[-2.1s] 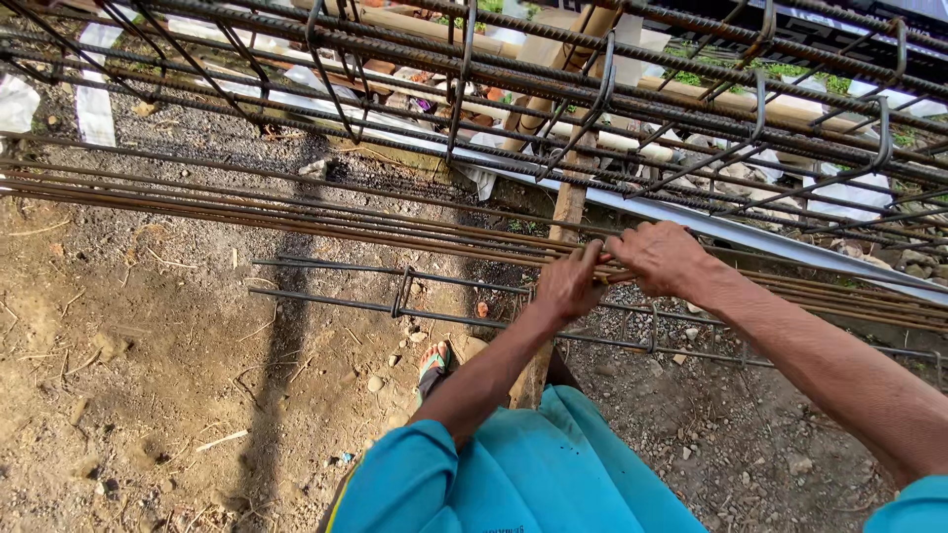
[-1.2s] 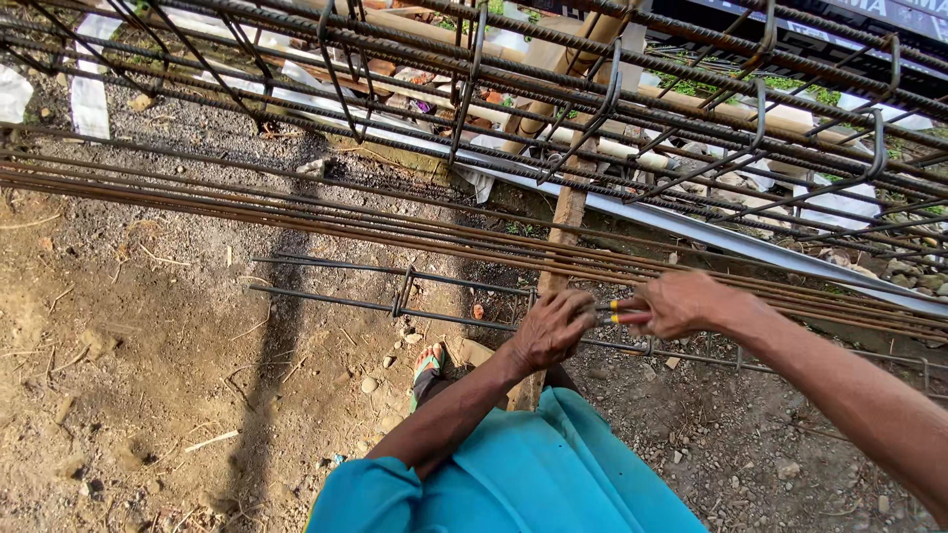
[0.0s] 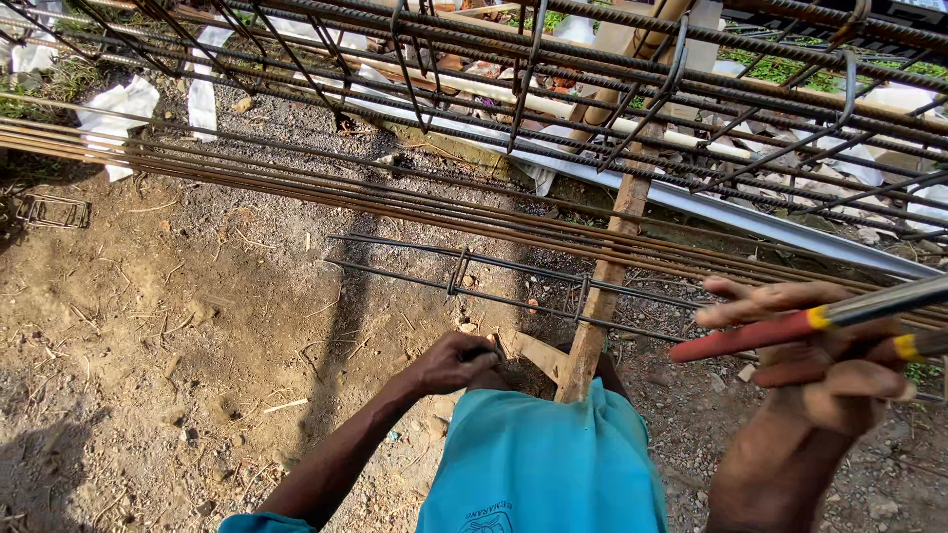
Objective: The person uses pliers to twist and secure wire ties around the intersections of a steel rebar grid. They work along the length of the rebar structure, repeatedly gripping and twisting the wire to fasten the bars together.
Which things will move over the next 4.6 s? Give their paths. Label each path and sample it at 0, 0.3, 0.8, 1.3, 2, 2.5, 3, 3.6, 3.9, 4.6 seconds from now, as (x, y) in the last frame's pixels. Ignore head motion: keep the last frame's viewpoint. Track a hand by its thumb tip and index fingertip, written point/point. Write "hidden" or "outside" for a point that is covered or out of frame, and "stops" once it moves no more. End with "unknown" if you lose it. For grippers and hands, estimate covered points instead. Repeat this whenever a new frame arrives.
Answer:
red-handled pliers: (829, 329) (769, 304) (501, 356) (526, 337) (481, 281) (487, 281) (487, 274) stops
left hand: (493, 360)/(502, 361) (491, 347)/(502, 354) (477, 325)/(474, 337) (470, 240)/(466, 251) (471, 227)/(473, 236) (472, 228)/(476, 235) (465, 233)/(471, 240) (456, 254)/(456, 253) (456, 265)/(458, 257) (471, 244)/(467, 232)
right hand: (886, 384)/(752, 299) (736, 334)/(731, 261) (499, 348)/(494, 344) (512, 315)/(503, 313) (466, 268)/(466, 271) (468, 272)/(470, 275) (470, 261)/(471, 262) stops

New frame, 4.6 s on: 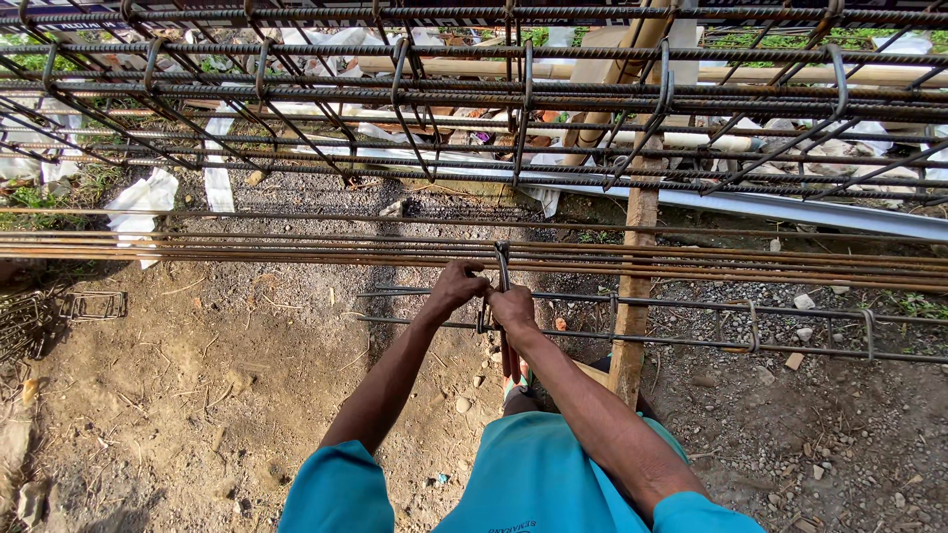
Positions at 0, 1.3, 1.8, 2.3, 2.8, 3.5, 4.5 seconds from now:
red-handled pliers: (507, 306) (523, 289) (503, 262) (490, 249) (537, 285) (531, 238) (556, 248)
left hand: (488, 282)/(481, 270) (491, 305)/(466, 271) (490, 295)/(475, 282) (494, 296)/(488, 286) (484, 271)/(487, 269) (480, 273)/(482, 268) (531, 274)/(530, 234)
right hand: (487, 298)/(489, 305) (501, 298)/(507, 298) (499, 277)/(506, 276) (501, 270)/(491, 258) (566, 288)/(510, 269) (525, 254)/(520, 250) (559, 277)/(595, 262)

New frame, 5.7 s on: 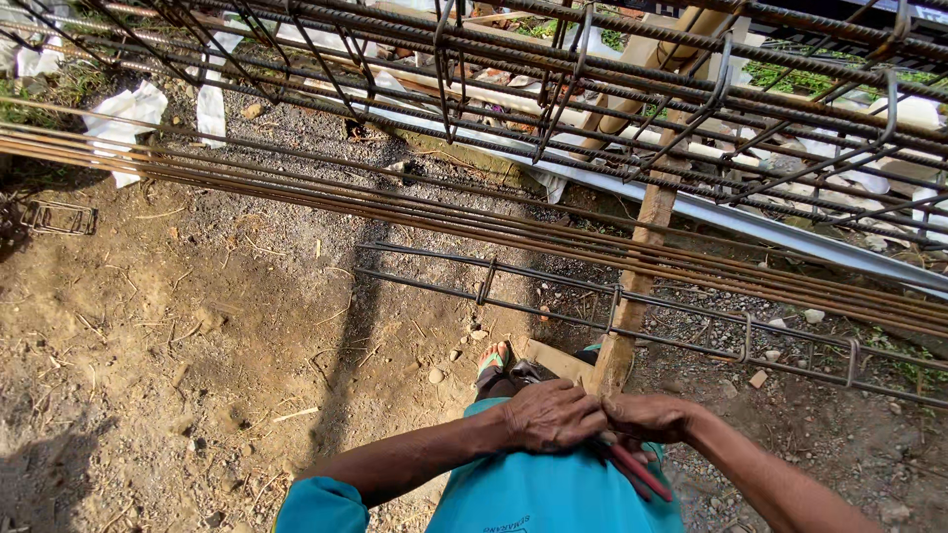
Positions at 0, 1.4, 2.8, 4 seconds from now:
red-handled pliers: (610, 441) (564, 391) (495, 329) (501, 359)
left hand: (595, 425)/(595, 417) (524, 367)/(523, 357) (471, 295)/(460, 296) (453, 329)/(452, 338)
right hand: (606, 406)/(587, 445) (542, 403)/(558, 419) (488, 330)/(476, 318) (480, 315)/(481, 324)

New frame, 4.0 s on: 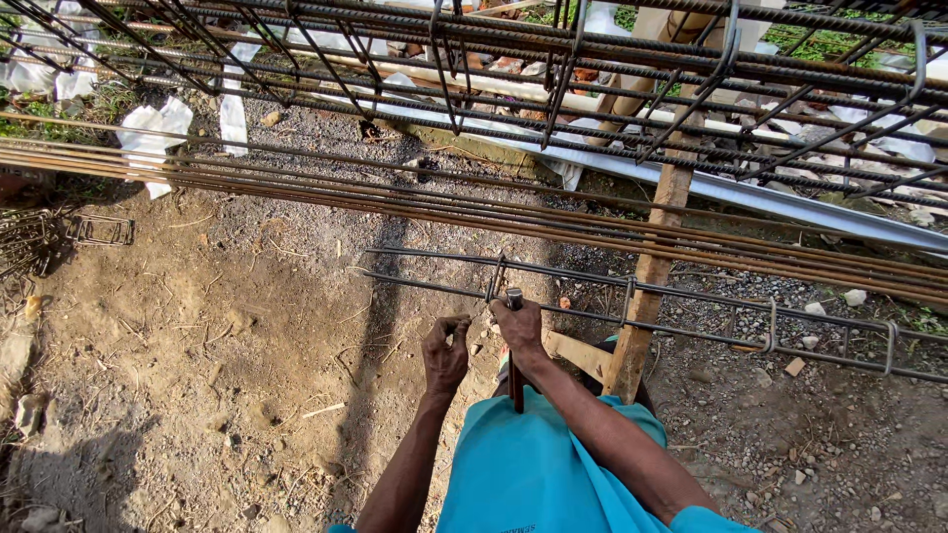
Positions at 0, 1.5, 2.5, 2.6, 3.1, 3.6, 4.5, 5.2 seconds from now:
red-handled pliers: (515, 348) (508, 313) (529, 342) (531, 339) (518, 308) (522, 341) (522, 350) (571, 363)
left hand: (466, 319)/(465, 327) (480, 284)/(477, 287) (490, 305)/(488, 294) (492, 309)/(490, 294) (490, 303)/(491, 300) (489, 292)/(498, 302) (487, 295)/(495, 300) (494, 312)/(500, 313)
right hand: (492, 305)/(494, 313) (487, 297)/(488, 309) (492, 306)/(502, 304) (492, 306)/(501, 305) (491, 303)/(496, 311) (507, 330)/(501, 332) (487, 322)/(488, 319) (550, 367)/(537, 342)

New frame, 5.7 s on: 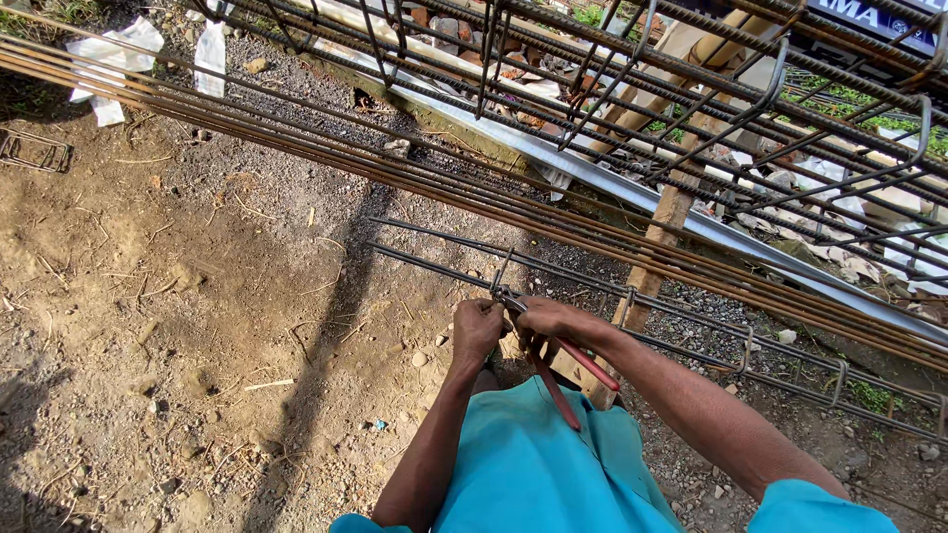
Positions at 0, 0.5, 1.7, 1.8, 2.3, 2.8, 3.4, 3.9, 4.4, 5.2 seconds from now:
red-handled pliers: (548, 348) (542, 355) (524, 373) (515, 363) (554, 370) (755, 431) (768, 458) (738, 391) (744, 398) (686, 402)
left hand: (495, 309)/(501, 314) (531, 292)/(539, 294) (509, 309)/(506, 329) (481, 315)/(498, 325) (539, 337)/(549, 334) (711, 387)/(718, 389) (762, 380)/(713, 374) (702, 340)/(680, 336) (707, 344)/(706, 345) (730, 374)/(739, 373)
right hand: (519, 336)/(510, 319) (517, 327)/(519, 337) (509, 412)/(509, 405) (511, 411)/(507, 397) (557, 405)/(553, 380) (745, 414)/(735, 420) (760, 460)/(756, 449) (734, 400)/(728, 387) (734, 387)/(724, 384) (684, 377)/(680, 361)

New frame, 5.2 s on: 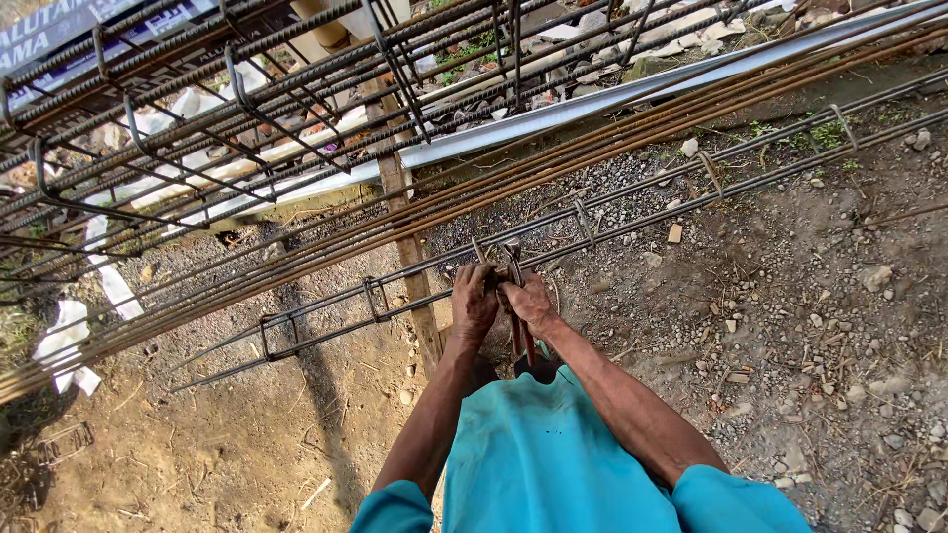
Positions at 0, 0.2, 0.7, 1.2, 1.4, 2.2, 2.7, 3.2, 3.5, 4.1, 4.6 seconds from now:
red-handled pliers: (520, 308) (515, 298) (524, 295) (508, 301) (522, 300) (504, 325) (494, 342) (515, 346) stops
left hand: (492, 274)/(495, 270) (482, 260)/(472, 258) (497, 263)/(490, 281) (494, 271)/(492, 278) (502, 272)/(497, 281) (493, 268)/(490, 275) (469, 310)/(480, 301) (486, 311)/(492, 311) (508, 287)/(507, 300) (520, 297)/(516, 316) (492, 297)/(506, 309)
right hand: (502, 289)/(494, 279) (501, 283)/(492, 272) (509, 268)/(505, 270) (486, 278)/(504, 270) (495, 300)/(510, 290) (482, 317)/(487, 319) (475, 334)/(472, 306) (493, 335)/(492, 311) (490, 360)/(505, 350) (494, 373)/(500, 371) (496, 368)/(506, 376)

